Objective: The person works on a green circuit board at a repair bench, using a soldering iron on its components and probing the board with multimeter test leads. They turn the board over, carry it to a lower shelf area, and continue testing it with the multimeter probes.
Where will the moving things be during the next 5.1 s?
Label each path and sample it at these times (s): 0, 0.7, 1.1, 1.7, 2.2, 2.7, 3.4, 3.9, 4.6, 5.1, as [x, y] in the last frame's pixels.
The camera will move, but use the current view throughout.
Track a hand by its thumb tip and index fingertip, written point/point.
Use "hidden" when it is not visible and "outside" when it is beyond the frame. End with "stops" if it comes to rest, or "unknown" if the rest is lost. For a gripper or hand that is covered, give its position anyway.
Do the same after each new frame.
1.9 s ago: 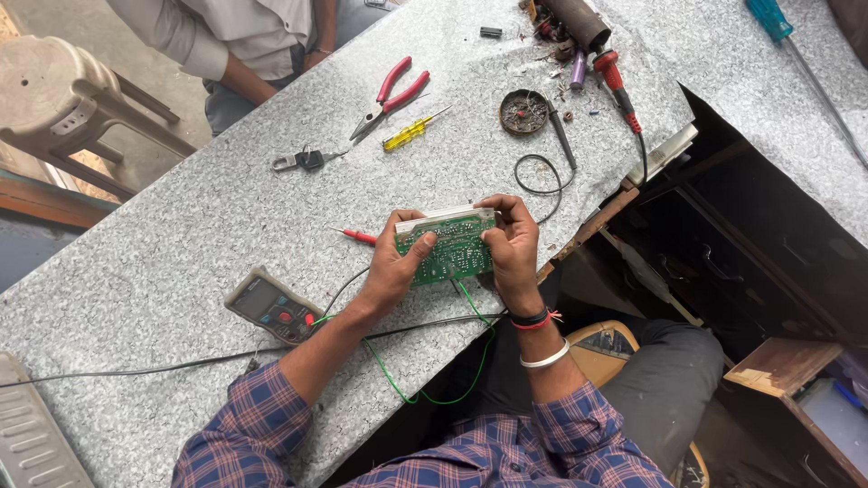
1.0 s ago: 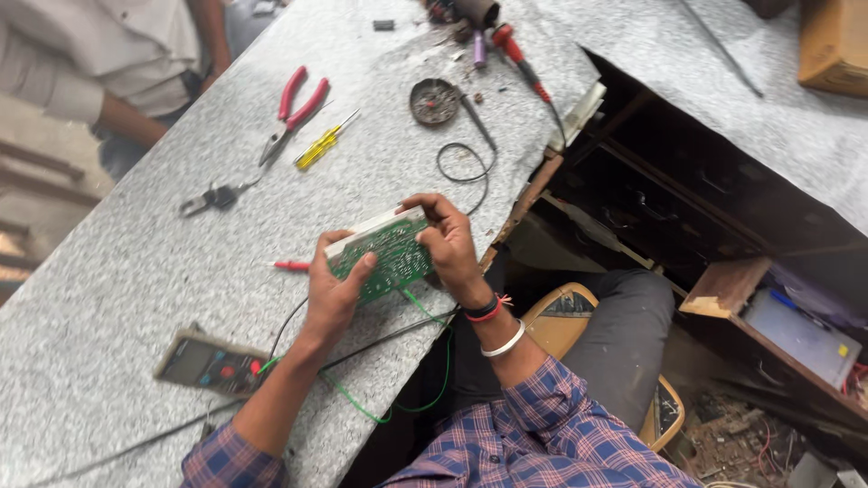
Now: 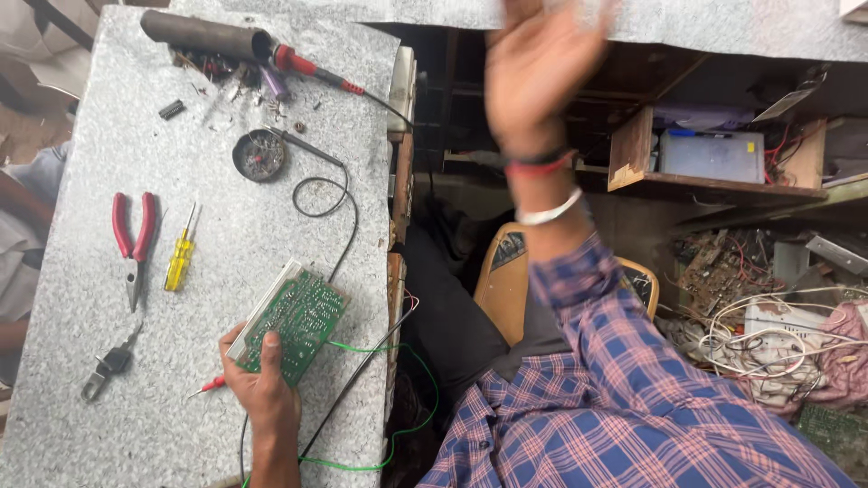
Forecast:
green circuit board with metal heat sink: [290, 324] [297, 330] [298, 327] [300, 330] [299, 330] [297, 326] [348, 303] [361, 296] [328, 273] [327, 284]
left hand: [270, 337]/[249, 328] [281, 334]/[267, 324] [271, 333]/[269, 320] [262, 339]/[272, 321] [260, 338]/[270, 323] [256, 339]/[265, 324] unknown

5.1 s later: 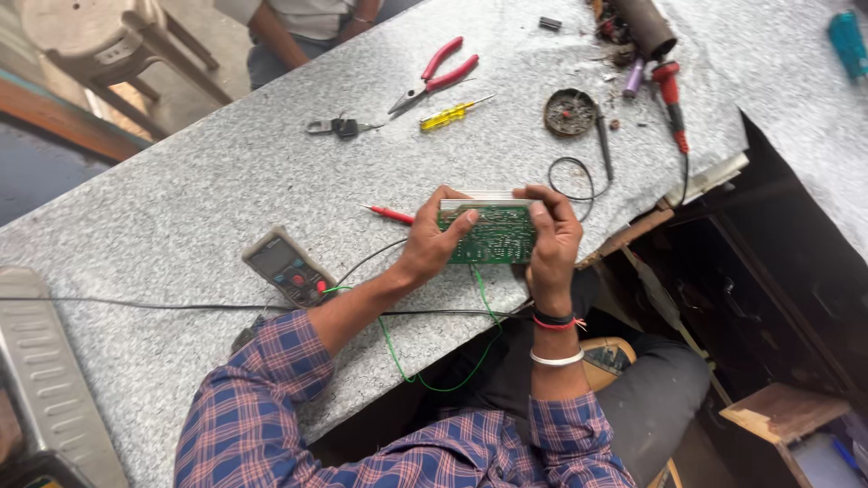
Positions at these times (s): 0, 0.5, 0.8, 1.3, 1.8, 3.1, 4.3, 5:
green circuit board with metal heat sink: [487, 230] [480, 235] [482, 192] [469, 214] [466, 212] [464, 210] [461, 206] [471, 208]
left hand: [475, 215]/[469, 209] [475, 219]/[467, 213] [473, 222]/[469, 204] [457, 227]/[450, 210] [451, 221]/[448, 205] [446, 218]/[443, 203] [457, 240]/[423, 184] [470, 232]/[432, 171]
right hand: [537, 204]/[530, 190] [531, 208]/[524, 199] [541, 206]/[556, 168] [507, 212]/[504, 197] [503, 209]/[497, 199] [511, 206]/[495, 215] [522, 212]/[497, 205] [531, 221]/[510, 212]

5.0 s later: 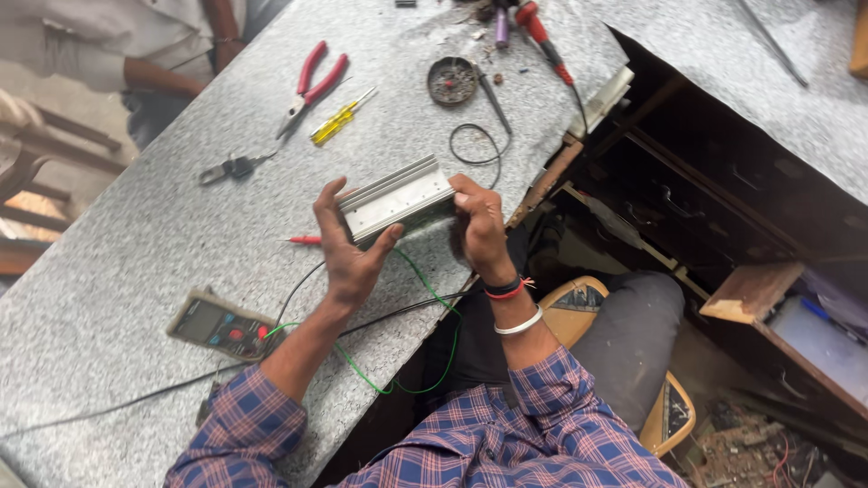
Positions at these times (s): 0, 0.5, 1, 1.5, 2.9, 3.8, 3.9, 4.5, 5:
green circuit board with metal heat sink: [396, 203] [404, 203] [407, 203] [413, 214] [400, 225] [401, 198] stops
left hand: [402, 228]/[344, 181] [402, 230]/[364, 190] [398, 227]/[364, 190] [407, 248]/[369, 209] [392, 266]/[360, 224] [369, 225]/[342, 178] [369, 224]/[340, 176] [364, 222]/[339, 175] [372, 228]/[346, 185]
right hand: [459, 196]/[436, 195] [465, 188]/[440, 189] [465, 185]/[445, 190] [475, 192]/[454, 202] [457, 190]/[447, 211] [453, 185]/[443, 201] [456, 187]/[443, 199] [459, 194]/[438, 193] [462, 185]/[451, 207]

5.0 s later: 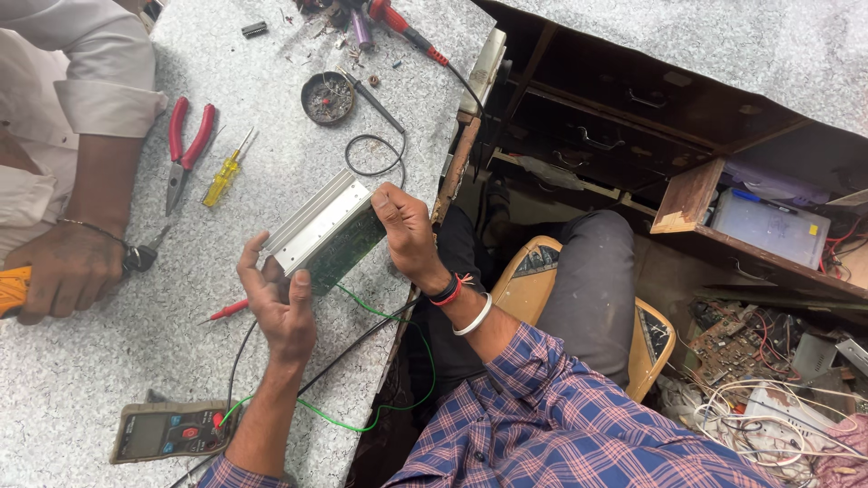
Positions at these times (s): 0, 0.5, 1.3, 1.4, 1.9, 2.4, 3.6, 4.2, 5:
green circuit board with metal heat sink: [323, 235] [323, 232] [328, 230] [329, 228] [334, 228] [337, 225] [340, 237] [344, 236] [346, 244]
left hand: [302, 271]/[261, 236] [297, 266]/[259, 231] [299, 263]/[263, 226] [300, 260]/[263, 224] [305, 259]/[268, 222] [307, 259]/[269, 222] [304, 249]/[275, 221] [312, 251]/[280, 221] [301, 250]/[305, 240]
right hand: [379, 196]/[378, 220] [375, 197]/[375, 219] [378, 196]/[376, 214] [379, 196]/[377, 214] [387, 194]/[379, 210] [392, 195]/[383, 212] [348, 199]/[344, 179] [348, 210]/[346, 186] [355, 230]/[346, 206]

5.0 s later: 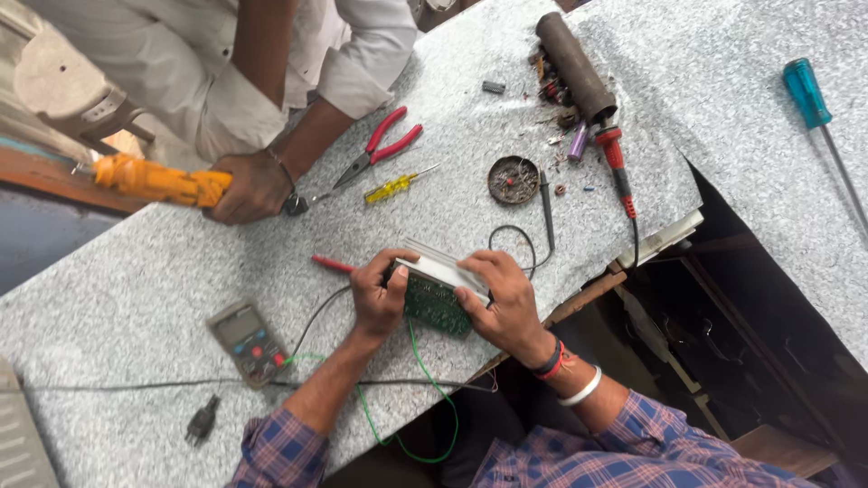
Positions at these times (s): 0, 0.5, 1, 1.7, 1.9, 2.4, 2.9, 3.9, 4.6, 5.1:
green circuit board with metal heat sink: [441, 290] [433, 282] [434, 313] [453, 319] [450, 318] [429, 323] [426, 324] [450, 267] [462, 256] [470, 260]
grey digital multimeter: [248, 343] [248, 343] [248, 343] [248, 343] [248, 343] [248, 343] [248, 343] [248, 343] [278, 323] [277, 326]
left hand: [404, 268]/[412, 260] [400, 262]/[402, 250] [392, 315]/[390, 300] [423, 325]/[415, 309] [420, 325]/[411, 309] [397, 324]/[385, 312] [397, 326]/[384, 312] [363, 305]/[327, 294] [288, 277]/[278, 272] [310, 314]/[266, 307]
right hand: [457, 289]/[463, 263] [460, 267]/[459, 251] [447, 271]/[447, 265] [471, 274]/[467, 269] [466, 271]/[463, 268] [450, 300]/[443, 267] [450, 295]/[441, 276] [483, 239]/[482, 229] [499, 227]/[500, 216] [505, 233]/[503, 220]

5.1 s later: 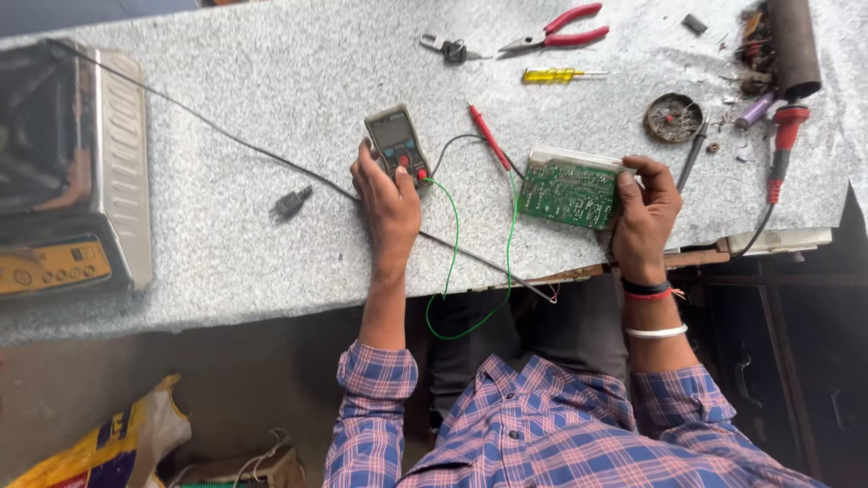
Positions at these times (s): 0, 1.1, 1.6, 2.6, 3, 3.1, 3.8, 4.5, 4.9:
green circuit board with metal heat sink: [571, 190] [569, 188] [572, 182] [580, 161] stops
grey digital multimeter: [397, 145] [376, 170] [376, 170] [376, 170] [376, 170] [376, 170] [376, 162] [391, 129] hidden
red test probe with green lead: [490, 137] [474, 133] [470, 182] [445, 161] [323, 182] [265, 199] [300, 145] [418, 153] [480, 158]
left hand: [403, 169]/[367, 144] [480, 159]/[464, 143] [469, 190]/[468, 183] [447, 172]/[441, 166] [326, 189]/[319, 179] [283, 201]/[278, 189] [369, 150]/[303, 133] [366, 143]/[321, 92] [468, 188]/[466, 165]
right hand: [623, 174]/[627, 162] [614, 169]/[627, 145] [622, 169]/[634, 148] [513, 254]/[518, 211] [532, 211]/[538, 205] [533, 211]/[539, 205] [535, 209]/[540, 201] [515, 214]/[517, 202] [466, 203]/[474, 203]

